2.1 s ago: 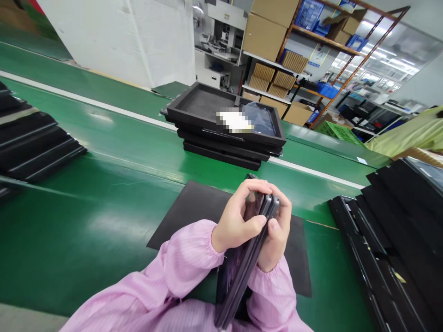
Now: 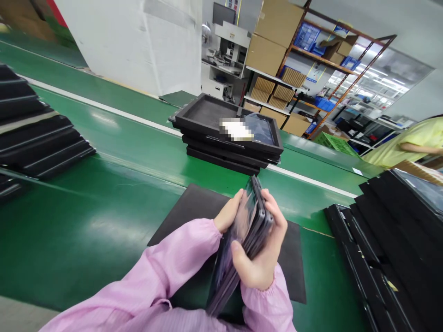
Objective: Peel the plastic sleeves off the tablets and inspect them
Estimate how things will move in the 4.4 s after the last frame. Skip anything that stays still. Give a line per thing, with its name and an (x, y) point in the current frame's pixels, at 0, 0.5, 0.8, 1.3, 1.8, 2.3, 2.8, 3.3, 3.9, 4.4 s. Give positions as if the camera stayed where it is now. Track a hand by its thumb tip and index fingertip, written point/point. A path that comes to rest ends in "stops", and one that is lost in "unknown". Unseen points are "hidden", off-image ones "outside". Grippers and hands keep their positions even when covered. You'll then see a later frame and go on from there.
grey tablet in clear plastic sleeve: (245, 245) (262, 208) (261, 211) (260, 214) (260, 217) (263, 233) (262, 242) (263, 236) (269, 225) (289, 225)
grey tablet in clear plastic sleeve: (235, 240) (248, 208) (248, 211) (247, 214) (247, 218) (249, 230) (249, 239) (250, 234) (253, 223) (265, 221)
right hand: (235, 239)/(264, 205) (246, 237)/(282, 195) (263, 224)/(278, 193) (263, 225)/(274, 197) (265, 225)/(275, 201) (271, 231)/(281, 207) (262, 236)/(275, 212) (266, 234)/(280, 205) (274, 228)/(288, 199) (294, 228)/(301, 200)

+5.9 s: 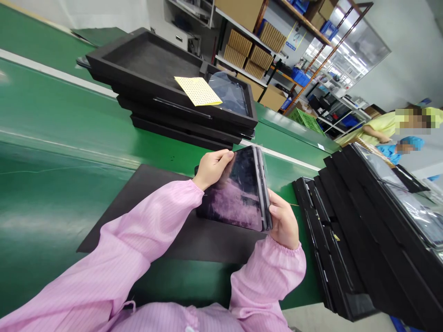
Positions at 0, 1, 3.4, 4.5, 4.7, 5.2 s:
grey tablet in clear plastic sleeve: (264, 189) (257, 207) (221, 186) (225, 196) (225, 199) (224, 207)
grey tablet in clear plastic sleeve: (234, 190) (231, 205) (211, 189) (213, 198) (212, 201) (212, 208)
left hand: (235, 149)/(218, 165) (231, 155)/(220, 171) (224, 130)/(222, 144) (230, 137)/(231, 144) (232, 140)/(233, 146) (236, 148)/(237, 150)
right hand: (266, 206)/(253, 187) (258, 206)/(251, 186) (209, 234)/(209, 190) (224, 226)/(216, 194) (227, 229)/(216, 194) (222, 228)/(219, 193)

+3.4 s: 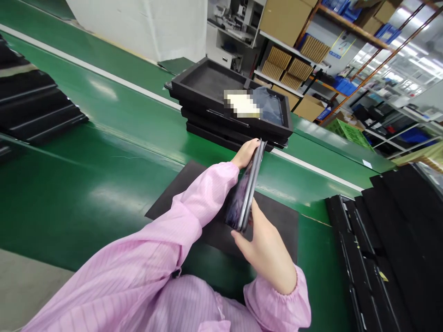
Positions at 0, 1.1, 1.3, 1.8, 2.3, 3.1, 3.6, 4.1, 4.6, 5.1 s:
grey tablet in clear plastic sleeve: (252, 187) (256, 196) (257, 198) (256, 205) (260, 211) (265, 226) (261, 229) (283, 227) (276, 185) (260, 197)
grey tablet in clear plastic sleeve: (243, 188) (245, 196) (245, 198) (245, 204) (249, 209) (253, 222) (250, 224) (264, 221) (263, 185) (250, 195)
left hand: (260, 137)/(256, 149) (266, 144)/(266, 150) (268, 146)/(268, 151) (272, 154)/(272, 155) (278, 160)/(278, 160) (291, 176)/(307, 174) (289, 171)/(306, 180) (284, 173)/(315, 172) (266, 123)/(259, 154) (268, 138)/(263, 162)
right hand: (239, 227)/(243, 188) (253, 223)/(249, 192) (255, 226)/(249, 192) (251, 224)/(252, 192) (260, 216)/(256, 189) (273, 205)/(269, 180) (271, 209)/(266, 183) (267, 202)/(270, 188) (258, 206)/(270, 185) (251, 224)/(264, 187)

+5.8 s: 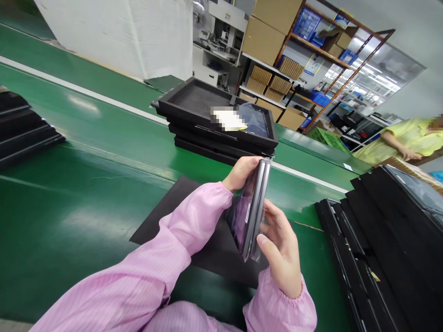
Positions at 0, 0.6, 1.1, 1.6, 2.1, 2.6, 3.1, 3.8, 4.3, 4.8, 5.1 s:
grey tablet in clear plastic sleeve: (258, 210) (259, 219) (259, 223) (268, 228) (245, 200) (252, 196) (252, 196) (252, 200) (254, 202) (253, 205) (252, 208)
grey tablet in clear plastic sleeve: (246, 209) (246, 217) (245, 219) (249, 224) (235, 200) (239, 198) (240, 197) (240, 200) (242, 203) (241, 206) (240, 209)
left hand: (261, 155)/(259, 175) (265, 164)/(261, 181) (267, 167)/(259, 183) (241, 169)/(244, 179) (251, 137)/(253, 157) (248, 143)/(248, 157) (248, 141)/(247, 157) (256, 136)/(254, 158) (259, 137)/(259, 160) (262, 138)/(262, 161) (267, 141)/(263, 163)
right hand: (256, 231)/(263, 202) (249, 241)/(257, 211) (247, 242)/(256, 214) (249, 242)/(246, 223) (232, 247)/(230, 244) (237, 247)/(239, 246) (237, 249)/(242, 248) (240, 250)/(246, 255) (234, 258)/(245, 260) (228, 276)/(243, 263) (225, 276)/(238, 263)

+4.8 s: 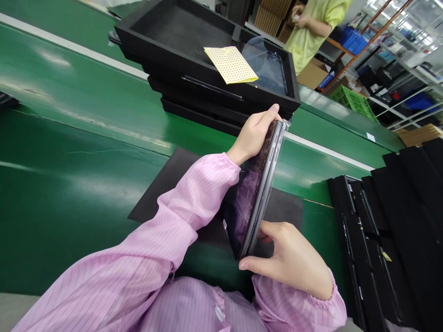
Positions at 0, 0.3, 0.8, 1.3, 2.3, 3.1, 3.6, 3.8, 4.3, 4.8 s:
grey tablet in clear plastic sleeve: (264, 192) (265, 196) (270, 215) (283, 240) (281, 274) (274, 294) (198, 215) (208, 194) (205, 188) (212, 184)
grey tablet in clear plastic sleeve: (249, 192) (248, 196) (250, 210) (258, 226) (248, 243) (243, 255) (180, 206) hidden hidden hidden
left hand: (284, 93)/(279, 131) (292, 98)/(282, 134) (315, 104)/(293, 148) (330, 167)/(313, 170) (301, 237)/(311, 175) (313, 239)/(312, 195) (173, 155)/(208, 143) (187, 210)/(203, 191) (190, 220)/(203, 199) (191, 218)/(198, 205)
right hand: (233, 268)/(251, 253) (230, 268)/(245, 253) (243, 234)/(251, 235) (293, 197)/(300, 164) (279, 205)/(288, 161) (294, 211)/(296, 189) (232, 183)/(224, 187) (234, 184)/(231, 186) (232, 200)/(236, 205) (123, 270)/(131, 275)

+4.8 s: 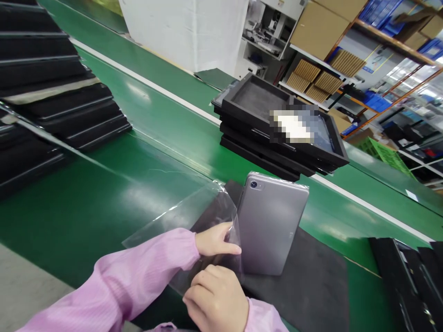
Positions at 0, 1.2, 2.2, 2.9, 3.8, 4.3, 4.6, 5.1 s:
grey tablet in clear plastic sleeve: (271, 224) (262, 239) (370, 303) (327, 291) (332, 286) stops
grey tablet in clear plastic sleeve: hidden (222, 258) (256, 237) (255, 236) (260, 230) (264, 233) (256, 234) (267, 250)
left hand: (242, 253)/(244, 239) (247, 258)/(240, 241) (251, 252)/(245, 237) (228, 252)/(231, 241) (230, 257)/(234, 250) (230, 258)/(232, 249) (228, 252)/(231, 242) (239, 258)/(249, 240)
right hand: (180, 296)/(185, 304) (318, 297)/(310, 291) outside (300, 315)/(303, 300) (244, 255)/(236, 266) outside (296, 263)/(297, 279) (295, 281)/(285, 258)

